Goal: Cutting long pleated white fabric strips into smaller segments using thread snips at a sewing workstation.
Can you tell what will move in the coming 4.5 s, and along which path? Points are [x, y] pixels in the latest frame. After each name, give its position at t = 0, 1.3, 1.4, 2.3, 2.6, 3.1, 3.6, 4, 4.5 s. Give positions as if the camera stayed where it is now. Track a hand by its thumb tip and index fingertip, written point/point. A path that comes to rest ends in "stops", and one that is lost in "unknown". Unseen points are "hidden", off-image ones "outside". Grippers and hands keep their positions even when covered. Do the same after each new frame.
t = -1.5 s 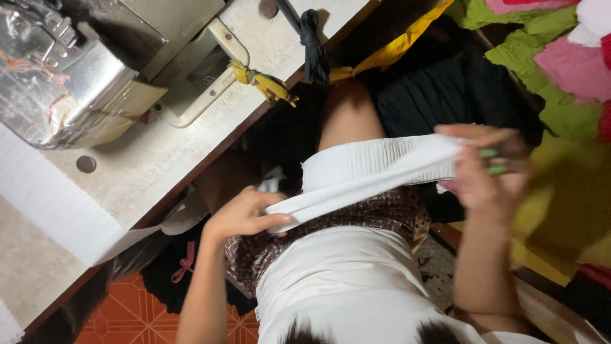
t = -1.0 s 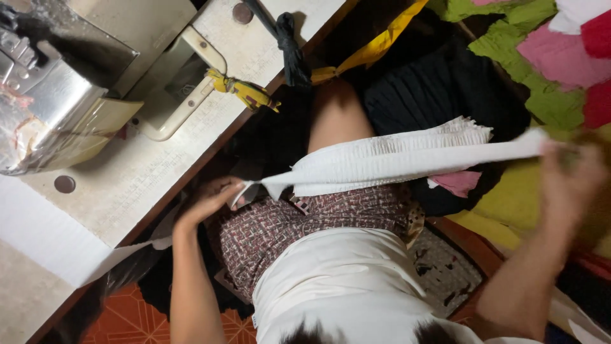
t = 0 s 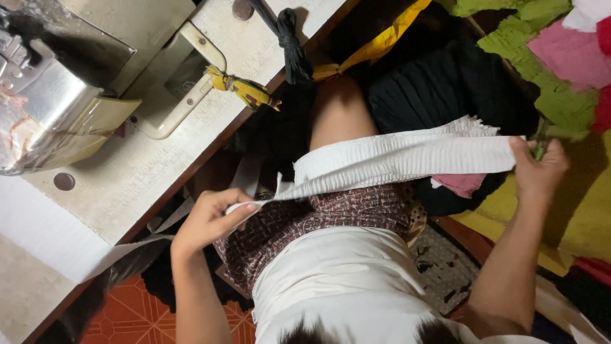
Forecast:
green-handled thread snips: [540, 143] [298, 178] [294, 174] [321, 171] [327, 179] [557, 174] [533, 154] [520, 144] [442, 147]
white pleated fabric strip: [401, 164] [384, 163] [385, 163] [390, 161] [384, 160] [384, 160] [384, 160] hidden hidden
white pleated fabric strip: [243, 209] [265, 191] [267, 192] [281, 199] [277, 199] [393, 173] [439, 191] [389, 163] [385, 160]
white pleated fabric strip: hidden hidden hidden hidden hidden hidden [243, 197] [249, 190] [256, 197]
left hand: [255, 205]/[258, 213] [273, 177]/[269, 179] [276, 181]/[271, 184] [286, 183]/[288, 193] [277, 182]/[281, 195] [294, 204]/[281, 212] [245, 192]/[244, 189] [247, 179]/[249, 181] [260, 179]/[260, 189]
right hand: [513, 139]/[525, 150] [289, 184]/[307, 173] [289, 180]/[307, 176] [310, 173]/[320, 171] [310, 189]/[315, 170] [510, 139]/[496, 129] [591, 161]/[598, 161] [505, 141]/[513, 148] [422, 137]/[442, 131]

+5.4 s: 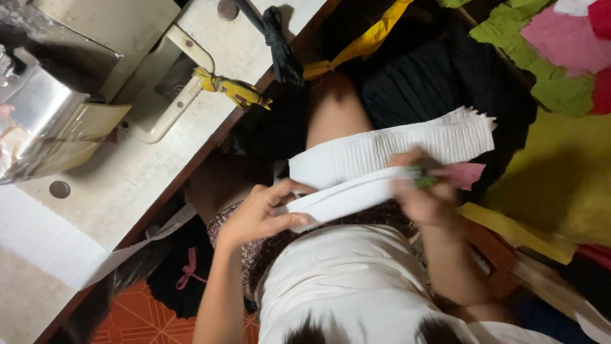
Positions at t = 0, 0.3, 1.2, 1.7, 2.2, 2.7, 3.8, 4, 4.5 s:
green-handled thread snips: [420, 177] [445, 165] [504, 137] [292, 182] [322, 206] [582, 149] [303, 177] [283, 180] [344, 188]
white pleated fabric strip: [344, 199] [429, 196] [383, 156] [389, 153] [394, 150] [394, 150] hidden hidden hidden
white pleated fabric strip: hidden [237, 214] [245, 199] [258, 210] [296, 229] [412, 177] [386, 154] [386, 156] [392, 155]
white pleated fabric strip: hidden hidden hidden hidden hidden hidden [257, 206] [257, 210] [306, 206]
left hand: [303, 216]/[302, 193] [239, 202]/[237, 206] [247, 182]/[248, 185] [260, 185]/[260, 191] [302, 216]/[302, 213] [242, 196]/[246, 198] [261, 182]/[260, 184] [261, 185]/[260, 189] [302, 205]/[303, 195]
right hand: [389, 183]/[388, 170] [601, 151]/[597, 148] [482, 128]/[521, 123] [292, 189]/[297, 172] [310, 225]/[305, 201] [546, 140]/[554, 140] [303, 184]/[307, 168] [283, 188]/[290, 176] [321, 204]/[321, 192]

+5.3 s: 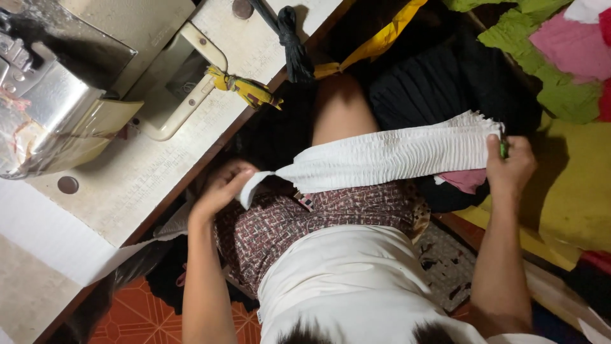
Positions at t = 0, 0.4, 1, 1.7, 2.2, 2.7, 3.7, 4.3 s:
green-handled thread snips: [503, 144] [506, 143] [295, 180] [307, 178] [403, 189] [577, 151] [291, 182] [459, 148]
white pleated fabric strip: [251, 187] [253, 190] [266, 201] [270, 206] [340, 201] [418, 166] [388, 155] [373, 147]
white pleated fabric strip: hidden hidden hidden hidden hidden [249, 180] [269, 202] [357, 172]
left hand: [248, 174]/[254, 172] [253, 171]/[257, 173] [266, 178]/[270, 179] [272, 184]/[277, 185] [306, 210]/[307, 201] [256, 172]/[255, 177] [273, 190]/[273, 190] [280, 197]/[274, 193]
right hand: [496, 136]/[505, 142] [491, 134]/[511, 140] [295, 188]/[300, 172] [303, 184]/[309, 172] [375, 197]/[379, 189] [561, 138]/[564, 146] [292, 190]/[298, 179] [428, 150]/[445, 142]

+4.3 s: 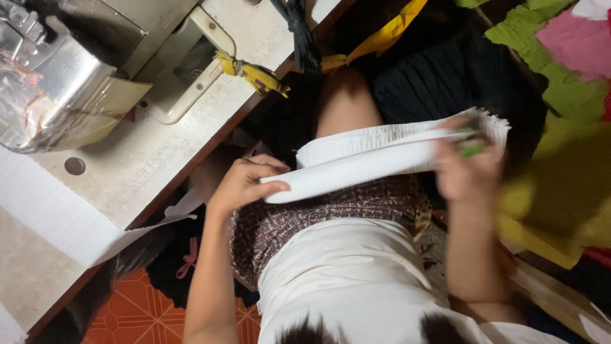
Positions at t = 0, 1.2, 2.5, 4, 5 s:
green-handled thread snips: [470, 141] [297, 168] hidden [295, 172] hidden
white pleated fabric strip: [363, 167] [399, 150] [399, 143] hidden hidden
white pleated fabric strip: hidden [273, 183] [432, 170] [399, 148] [399, 142]
white pleated fabric strip: hidden hidden hidden [264, 199] [432, 163]
left hand: [287, 188]/[281, 185] [270, 176]/[270, 177] [246, 174]/[246, 172] [270, 181]/[269, 183] [248, 181]/[247, 185]
right hand: [438, 143]/[455, 135] [293, 174]/[303, 160] [597, 156]/[577, 165] [294, 181]/[305, 170] [602, 144]/[608, 137]

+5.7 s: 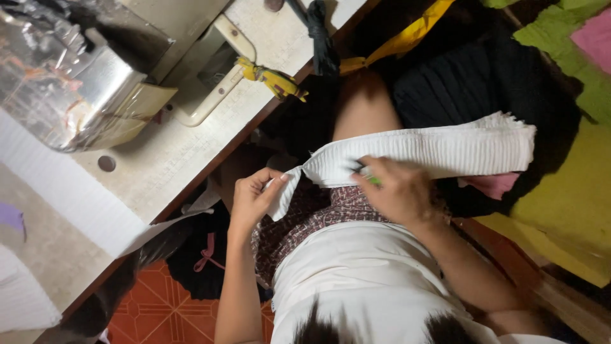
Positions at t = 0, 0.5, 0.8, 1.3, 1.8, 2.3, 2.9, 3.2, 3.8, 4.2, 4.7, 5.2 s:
green-handled thread snips: [366, 173] [335, 173] [418, 180] [587, 150] [411, 159] [315, 162] [605, 172] [568, 144] [327, 178] [342, 183] outside [552, 136]
white pleated fabric strip: [284, 193] [290, 203] [344, 206] [434, 162] [417, 159] [419, 155] [419, 150] hidden hidden hidden hidden hidden
white pleated fabric strip: hidden hidden hidden [277, 173] [282, 178] [290, 192] [402, 195] [425, 160] [421, 155] [421, 155] [415, 142] hidden
white pleated fabric strip: hidden hidden hidden hidden hidden hidden hidden [277, 170] [288, 201] [294, 205] [411, 183] [417, 158]
left hand: [290, 177]/[290, 180] [291, 189]/[292, 196] [321, 225]/[314, 227] [270, 162]/[267, 151] [275, 164]/[279, 164] [287, 181]/[291, 184] [267, 206]/[258, 207] [274, 159]/[275, 156] [293, 181]/[295, 185] [297, 191]/[300, 195] [259, 206]/[247, 209] [288, 168]/[288, 166]
right hand: [352, 177]/[360, 164] [324, 180]/[329, 166] [383, 188]/[388, 190] [560, 140]/[574, 143] [393, 154]/[404, 139] [316, 171]/[320, 161] [559, 171]/[595, 176] [542, 139]/[550, 143] [323, 185]/[331, 170] [328, 195]/[333, 171] [577, 151]/[593, 155] [528, 133]/[543, 138]

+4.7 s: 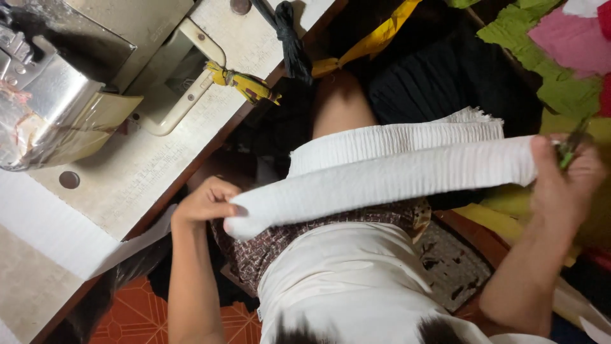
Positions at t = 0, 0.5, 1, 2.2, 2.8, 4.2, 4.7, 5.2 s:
green-handled thread snips: [570, 147] [518, 127] [447, 138] [552, 90] [542, 133] [521, 133] [305, 185] [297, 179]
white pleated fabric strip: [387, 180] [394, 154] [394, 155] [371, 151] stops
white pleated fabric strip: hidden [265, 166] [263, 177] [371, 113] [403, 164] [396, 163] stops
white pleated fabric strip: hidden hidden hidden hidden [228, 194] [241, 196] [240, 214] [254, 221]
left hand: [239, 212]/[226, 216] [268, 171]/[268, 169] [267, 180]/[257, 198] [190, 167]/[210, 161] [227, 179]/[228, 185] [238, 182]/[242, 185] [245, 195]/[250, 198] [258, 209]/[261, 212]
right hand: [539, 140]/[554, 143] [496, 125]/[510, 129] [435, 127]/[449, 113] [526, 75]/[535, 77] [516, 130]/[529, 135] [504, 128]/[520, 130] [300, 196]/[315, 181] [293, 188]/[309, 179]

